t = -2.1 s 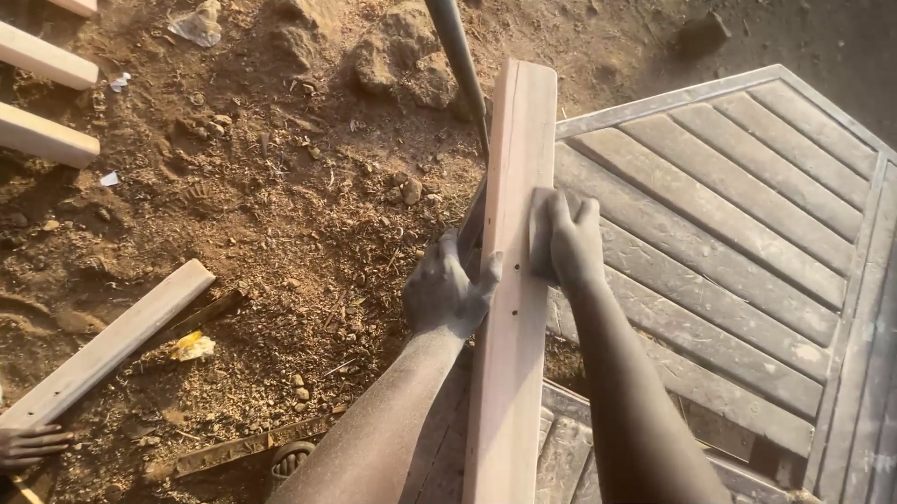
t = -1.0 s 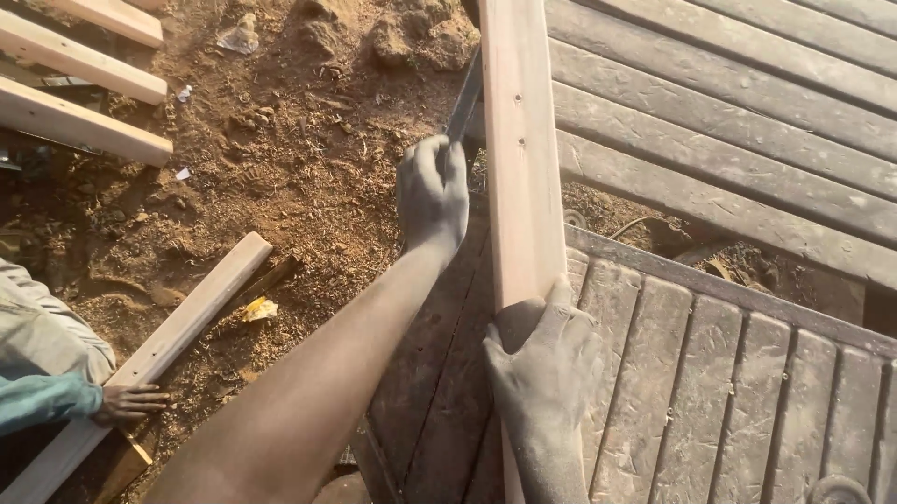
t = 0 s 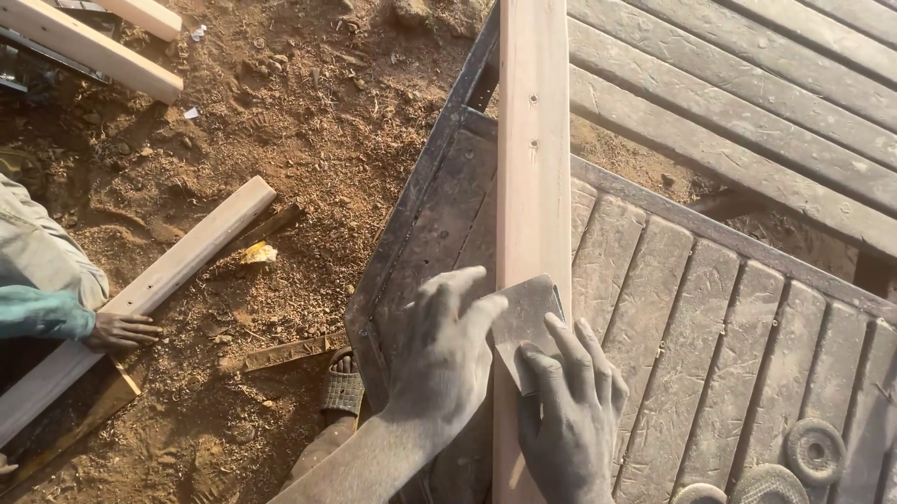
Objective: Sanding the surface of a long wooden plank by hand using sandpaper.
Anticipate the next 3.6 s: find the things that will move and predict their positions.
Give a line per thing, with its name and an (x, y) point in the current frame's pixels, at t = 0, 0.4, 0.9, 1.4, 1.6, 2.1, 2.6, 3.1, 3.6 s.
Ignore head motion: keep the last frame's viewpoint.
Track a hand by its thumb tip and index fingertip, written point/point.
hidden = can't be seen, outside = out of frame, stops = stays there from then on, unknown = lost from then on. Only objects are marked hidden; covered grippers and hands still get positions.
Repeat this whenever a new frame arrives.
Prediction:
dark sandpaper piece: (528, 325) (529, 322) (528, 349) (527, 272) (535, 291) (535, 210) (540, 332) (518, 306) (501, 323)
left hand: (492, 328)/(501, 305) (511, 347)/(521, 347) (514, 399)/(524, 369) (517, 309)/(517, 289) (532, 340)/(517, 320) (535, 252)/(535, 221) (545, 389)/(543, 347) (521, 369)/(516, 321) (498, 365)/(493, 334)
right hand: (524, 376)/(524, 355) (537, 364)/(523, 345) (511, 416)/(523, 347) (505, 330)/(513, 255) (512, 366)/(526, 282) (548, 261)/(534, 189) (521, 391)/(550, 313) (488, 371)/(519, 291) (480, 360)/(508, 289)

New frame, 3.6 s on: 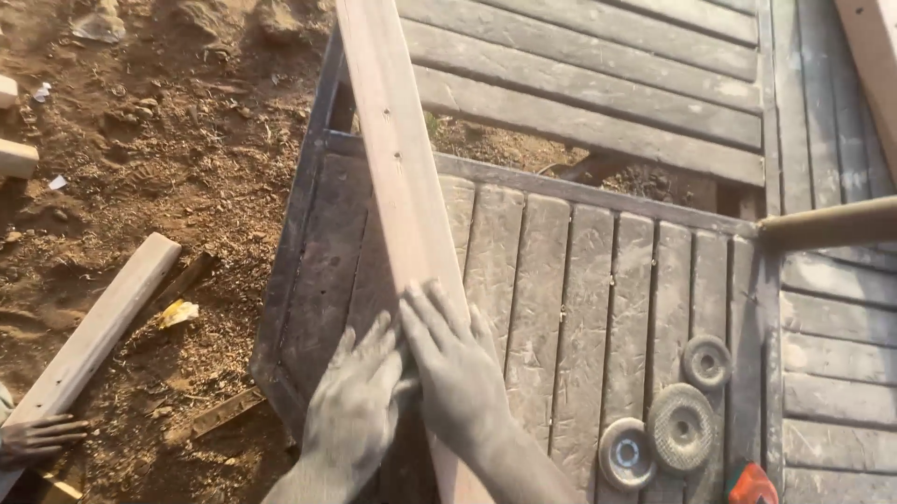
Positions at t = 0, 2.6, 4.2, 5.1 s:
dark sandpaper piece: (406, 336) (414, 272) (443, 366) (451, 322)
left hand: (409, 377)/(402, 348) (436, 319)/(427, 276) (468, 437)/(444, 394) (446, 375)/(446, 336)
right hand: (396, 376)/(404, 303) (435, 317)/(417, 250) (424, 433)/(445, 375) (432, 338)/(424, 319)

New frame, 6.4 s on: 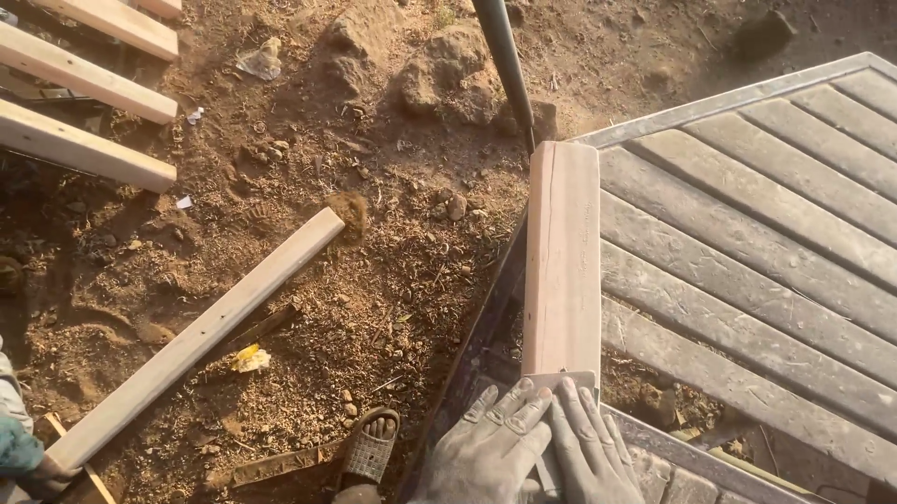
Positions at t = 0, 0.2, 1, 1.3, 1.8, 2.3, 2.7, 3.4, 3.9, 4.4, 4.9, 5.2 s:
dark sandpaper piece: (558, 399) (561, 355) (555, 230) (548, 226) (544, 186) (572, 185) (555, 253) (546, 298) (559, 303) (569, 334) (576, 349) (567, 340)
left hand: (558, 479)/(548, 424) (543, 385)/(550, 357) (561, 304)/(542, 254) (559, 284)/(538, 244) (552, 210)/(535, 196) (566, 236)/(566, 194) (558, 287)/(559, 253) (552, 368)/(536, 332) (580, 332)/(575, 290) (581, 381)/(580, 328) (577, 424)/(572, 368) (584, 376)/(558, 310)
right hand: (527, 476)/(553, 399) (548, 414)/(554, 347) (536, 296)/(544, 233) (544, 290)/(540, 215) (553, 223)/(532, 168) (564, 254)/(568, 183) (545, 297)/(558, 235) (533, 377)/(530, 299) (548, 332)/(552, 265) (561, 356)/(569, 304) (573, 389)/(568, 354) (559, 373)/(573, 323)

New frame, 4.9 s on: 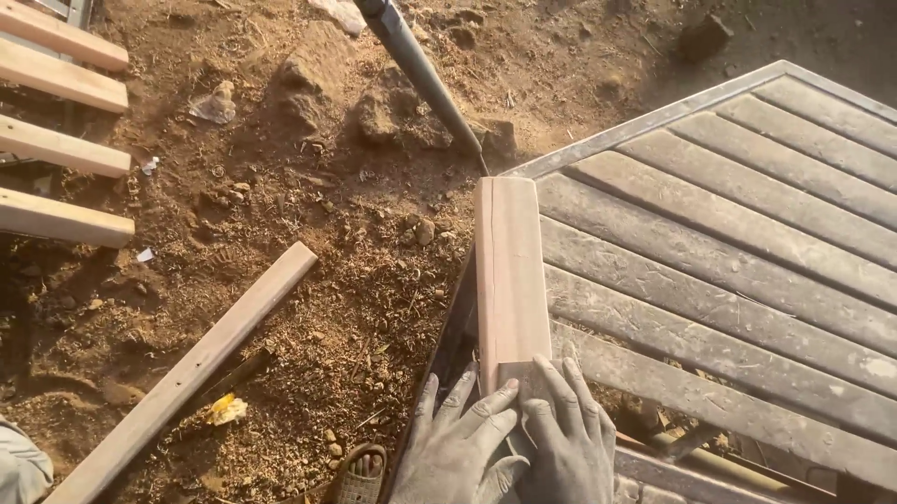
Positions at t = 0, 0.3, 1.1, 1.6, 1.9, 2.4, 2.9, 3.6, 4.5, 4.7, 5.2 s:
dark sandpaper piece: (521, 389) (512, 381) (532, 378) (539, 337) (542, 438) (563, 469) (572, 431) (546, 201) (521, 213) (511, 241) (520, 322)
left hand: (527, 465)/(520, 407) (513, 430)/(495, 356) (478, 396)/(476, 361) (466, 418)/(475, 379) (480, 395)/(477, 369) (461, 379)/(454, 362) (456, 394)/(441, 392) (466, 402)/(485, 359) (477, 400)/(486, 363) (471, 386)/(479, 375) (481, 395)/(488, 383)
right hand: (520, 431)/(513, 396) (506, 415)/(515, 363) (489, 394)/(515, 347) (516, 346)/(513, 309) (522, 483)/(501, 427) outside/(525, 448) (552, 470)/(539, 417) (527, 208)/(522, 174) (495, 232)/(488, 189) (497, 264)/(476, 217) (501, 351)/(483, 311)

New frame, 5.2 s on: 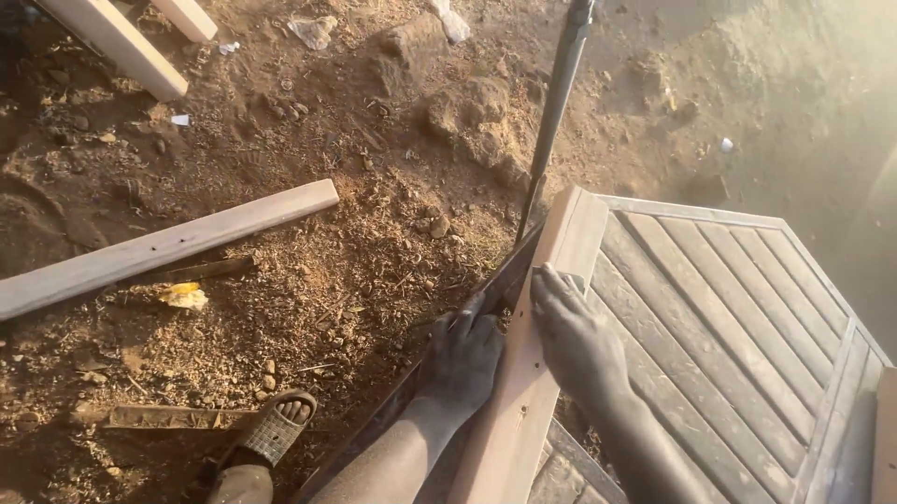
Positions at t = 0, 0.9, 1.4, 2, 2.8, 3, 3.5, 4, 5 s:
dark sandpaper piece: (563, 291) (543, 373) (566, 345) (546, 383) (542, 403) (560, 395) (553, 434) (574, 411) (546, 410)
left hand: (493, 345)/(499, 341) (482, 336)/(481, 338) (476, 329)/(483, 318) (483, 332)/(481, 334) (492, 338)/(495, 327) (497, 324)/(491, 317) (495, 330)/(487, 307) (497, 333)/(491, 319) (511, 324)/(503, 304)
right hand: (539, 309)/(534, 273) (523, 408)/(513, 351) (545, 365)/(551, 312) (516, 411)/(517, 354) (534, 442)/(514, 381) (561, 443)/(539, 368) (529, 476)/(529, 413) (558, 443)/(555, 384) (551, 405)/(545, 400)

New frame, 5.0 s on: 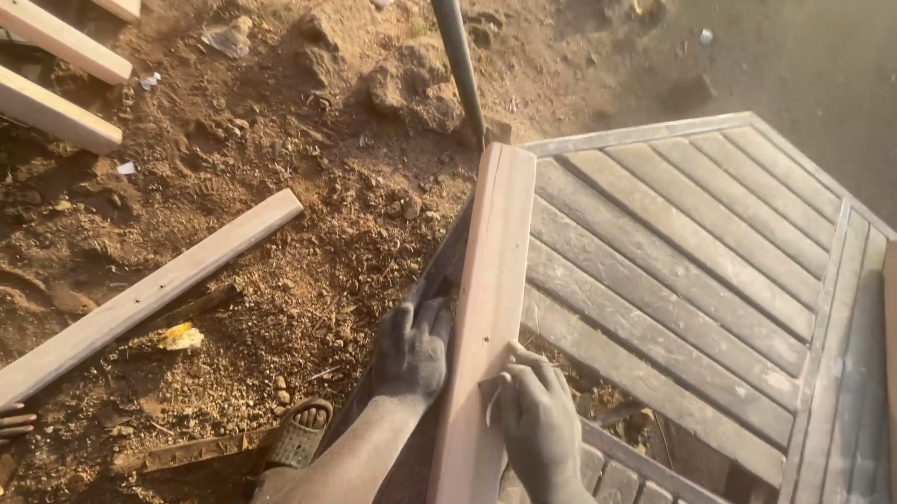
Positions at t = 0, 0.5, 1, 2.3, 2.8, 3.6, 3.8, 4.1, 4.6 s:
dark sandpaper piece: (507, 389) (521, 405) (505, 468) (542, 162) (530, 170) (516, 185) (502, 319) (491, 379) (530, 227)
left hand: (457, 312)/(447, 293) (455, 319)/(454, 301) (446, 321)/(446, 308) (447, 336)/(454, 324) (449, 336)/(451, 320) (444, 332)/(448, 323) (439, 336)/(449, 322) (434, 333)/(451, 321) (437, 342)/(453, 321)
right hand: (510, 384)/(507, 379) (490, 439)/(526, 403) (479, 446)/(493, 432) (518, 163)/(534, 149) (503, 171)/(536, 146) (496, 176)/(559, 162) (487, 308)/(548, 293) (509, 361)/(534, 351) (536, 207)/(555, 204)

